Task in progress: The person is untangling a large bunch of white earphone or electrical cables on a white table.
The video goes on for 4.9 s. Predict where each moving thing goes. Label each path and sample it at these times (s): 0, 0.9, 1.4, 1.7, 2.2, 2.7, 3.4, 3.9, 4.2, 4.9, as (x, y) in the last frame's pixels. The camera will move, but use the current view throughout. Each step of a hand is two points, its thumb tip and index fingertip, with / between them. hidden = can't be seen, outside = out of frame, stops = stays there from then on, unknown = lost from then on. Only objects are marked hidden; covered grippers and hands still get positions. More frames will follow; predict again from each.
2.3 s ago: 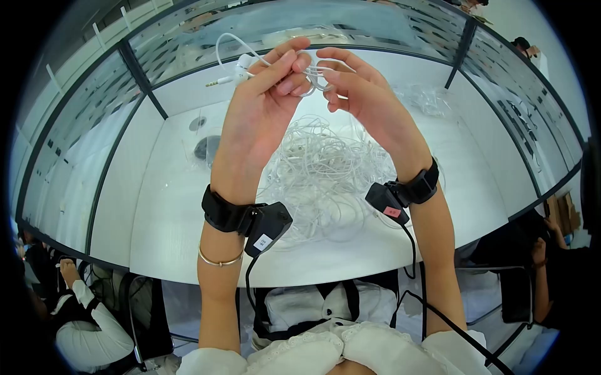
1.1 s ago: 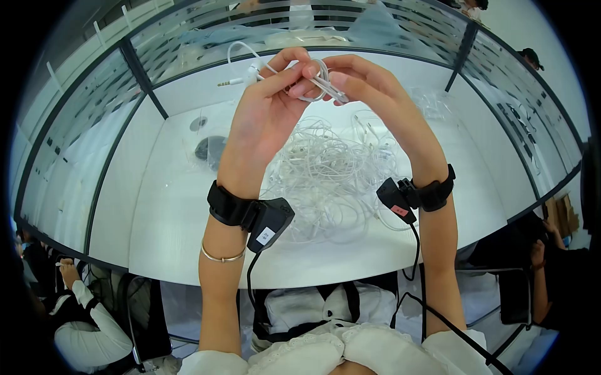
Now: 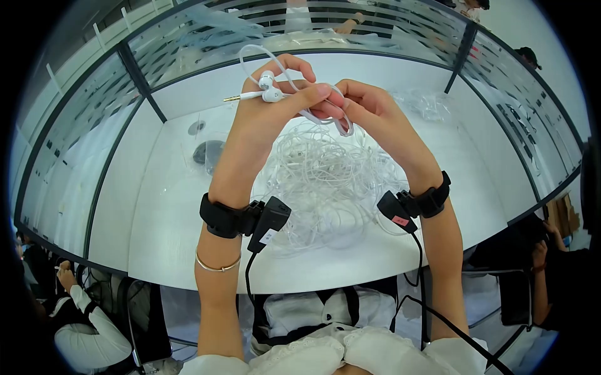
coiled white earphones: (305, 97) (338, 131) (324, 131) (324, 127) (327, 133) (324, 128) (316, 120) (303, 123) (298, 122) (313, 155)
left hand: (325, 86)/(313, 79) (333, 132)/(340, 113) (333, 120)/(322, 119) (334, 123)/(322, 117) (330, 126)/(327, 115) (338, 119)/(324, 111) (329, 109)/(322, 103) (295, 88)/(293, 115) (277, 80)/(270, 110) (311, 152)/(297, 150)
right hand: (336, 103)/(330, 113) (345, 120)/(339, 126) (348, 130)/(343, 140) (345, 129)/(338, 137) (344, 130)/(337, 139) (349, 132)/(344, 117) (355, 127)/(348, 140) (345, 129)/(355, 154) (341, 135)/(350, 160) (341, 148)/(342, 152)

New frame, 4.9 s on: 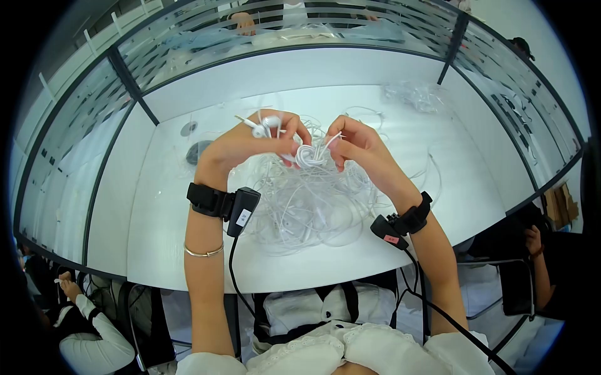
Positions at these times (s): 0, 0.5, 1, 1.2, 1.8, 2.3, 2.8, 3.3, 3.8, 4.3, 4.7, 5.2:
coiled white earphones: (302, 150) (316, 147) (319, 143) (322, 145) (319, 121) (322, 127) (335, 132) (293, 120) (286, 132) (334, 138) (334, 147) (333, 117)
left hand: (300, 147)/(286, 146) (318, 137)/(322, 131) (323, 162)/(331, 137) (334, 167)/(341, 151) (336, 101)/(354, 104) (339, 110)/(351, 120) (335, 110)/(339, 131) (272, 82)/(264, 109) (262, 89)/(253, 113) (332, 106)/(335, 120) (353, 168)/(357, 150) (344, 113)/(351, 110)
right hand: (331, 142)/(333, 146) (331, 144)/(330, 137) (339, 152)/(323, 135) (338, 151)/(322, 132) (348, 116)/(332, 110) (356, 114)/(358, 113) (364, 115)/(361, 130) (336, 150)/(343, 165) (317, 172)/(327, 176) (368, 111)/(368, 137) (342, 146)/(334, 143) (357, 113)/(336, 130)

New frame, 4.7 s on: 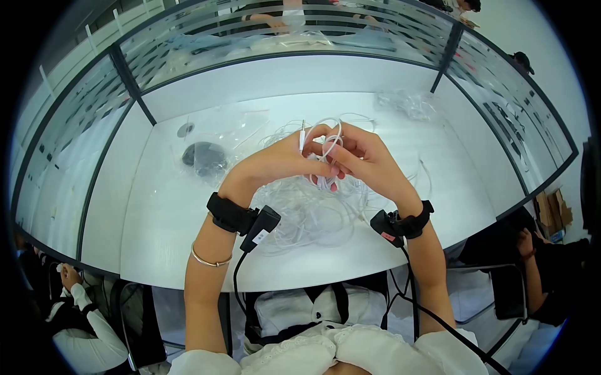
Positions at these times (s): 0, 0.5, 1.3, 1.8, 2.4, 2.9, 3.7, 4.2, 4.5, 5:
coiled white earphones: (322, 150) (322, 121) (331, 160) (312, 165) (249, 146) (274, 147) (283, 145) (318, 132) (311, 140) (312, 139)
clear zip bag: hidden hidden hidden hidden hidden hidden hidden hidden (172, 165) (211, 100)
left hand: (340, 170)/(344, 153) (333, 118)/(340, 115) (355, 191)/(360, 155) (333, 162)/(341, 178) (261, 130)/(277, 143) (287, 135)/(308, 142) (313, 143)/(310, 144) (168, 141)/(159, 137) (173, 160)/(160, 160) (194, 115)/(196, 123)
right hand: (329, 149)/(323, 146) (344, 118)/(325, 134) (331, 170)/(326, 159) (313, 141)/(312, 116) (290, 144)/(284, 135) (288, 163)/(275, 160) (308, 139)/(293, 139) (328, 122)/(312, 122) (317, 129)/(304, 129) (319, 129)/(306, 132)

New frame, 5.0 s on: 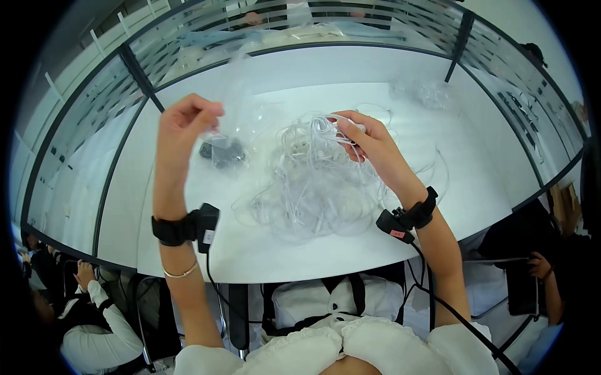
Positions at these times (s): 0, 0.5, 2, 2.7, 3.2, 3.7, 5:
coiled white earphones: (333, 129) (349, 123) (355, 130) (341, 131) (341, 108) (340, 116) (331, 107)
clear zip bag: (230, 94) (306, 117) (344, 151) (336, 168) (341, 153) (342, 154) (340, 144)
left hand: (213, 109)/(216, 116) (321, 138)/(312, 142) (360, 153)/(353, 152) (349, 169)/(343, 159) (356, 130)/(355, 122) (354, 126)/(344, 116) (310, 78)/(334, 83)
right hand: (340, 119)/(327, 122) (356, 119)/(349, 113) (354, 132)/(345, 113) (353, 139)/(336, 114) (348, 72)/(324, 52) (348, 108)/(320, 67) (353, 120)/(345, 102)

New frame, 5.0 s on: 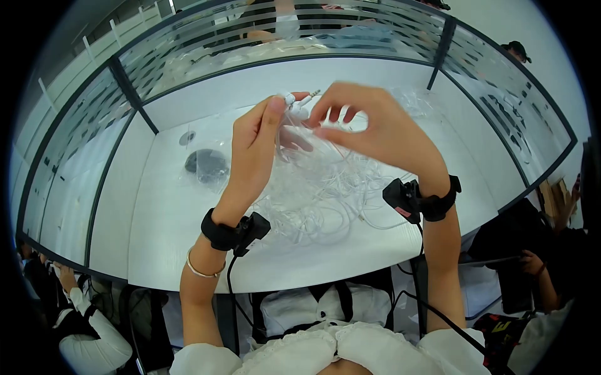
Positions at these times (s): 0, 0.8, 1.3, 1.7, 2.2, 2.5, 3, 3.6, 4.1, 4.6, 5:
coiled white earphones: (300, 122) (286, 145) (283, 134) (295, 128) (307, 151) (311, 164) (321, 170) (314, 176) (321, 166) (322, 174) (319, 176)
clear zip bag: (310, 157) (296, 163) (287, 148) (288, 131) (311, 136) (309, 150) (318, 159) (316, 166) (321, 153) (324, 166) (323, 163)
left hand: (279, 95)/(305, 98) (272, 97)/(293, 117) (239, 88)/(275, 103) (231, 90)/(275, 93) (269, 87)/(299, 97) (296, 111)/(304, 119) (312, 133)/(309, 134) (315, 140)/(310, 141) (299, 129)/(285, 136) (317, 142)/(308, 144) (318, 145)/(307, 150)
right hand: (322, 134)/(315, 117) (302, 131)/(291, 115) (314, 130)/(307, 118) (327, 105)/(330, 98) (338, 86)/(336, 75) (335, 98)/(329, 101) (333, 122)/(335, 123) (323, 136)/(323, 132) (349, 113)/(335, 120) (336, 124)/(326, 131) (335, 127)/(333, 126)

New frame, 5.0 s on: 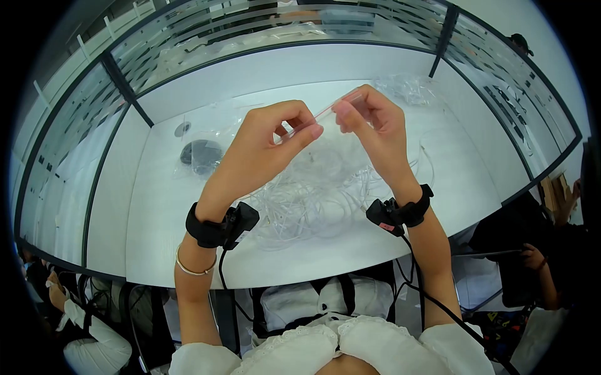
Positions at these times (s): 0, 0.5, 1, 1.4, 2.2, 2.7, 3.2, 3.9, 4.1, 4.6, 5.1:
coiled white earphones: (319, 164) (323, 161) (336, 165) (400, 88) stops
clear zip bag: (324, 150) (329, 147) (327, 136) (400, 82) stops
tangled bunch of white cables: (311, 186) (311, 186) (311, 186) (311, 186) (302, 182) (291, 139) (290, 148) (291, 150) (286, 152) (278, 173) (291, 149)
left hand: (318, 131)/(305, 137) (312, 123)/(303, 135) (259, 78)/(272, 80) (255, 79)/(266, 82) (269, 167)/(283, 144) (173, 88)/(169, 88) (221, 168)/(225, 159) (267, 140)/(261, 133) (262, 127)/(257, 120) (281, 156)/(278, 144) (242, 131)/(240, 129)
right hand: (336, 112)/(334, 111) (347, 102)/(339, 108) (340, 142)/(328, 147) (411, 98)/(404, 105) (321, 157)/(319, 144) (353, 98)/(350, 99) (359, 110)/(357, 105) (330, 122)/(324, 115) (331, 120)/(324, 111) (300, 152)/(298, 142) (343, 81)/(340, 88)

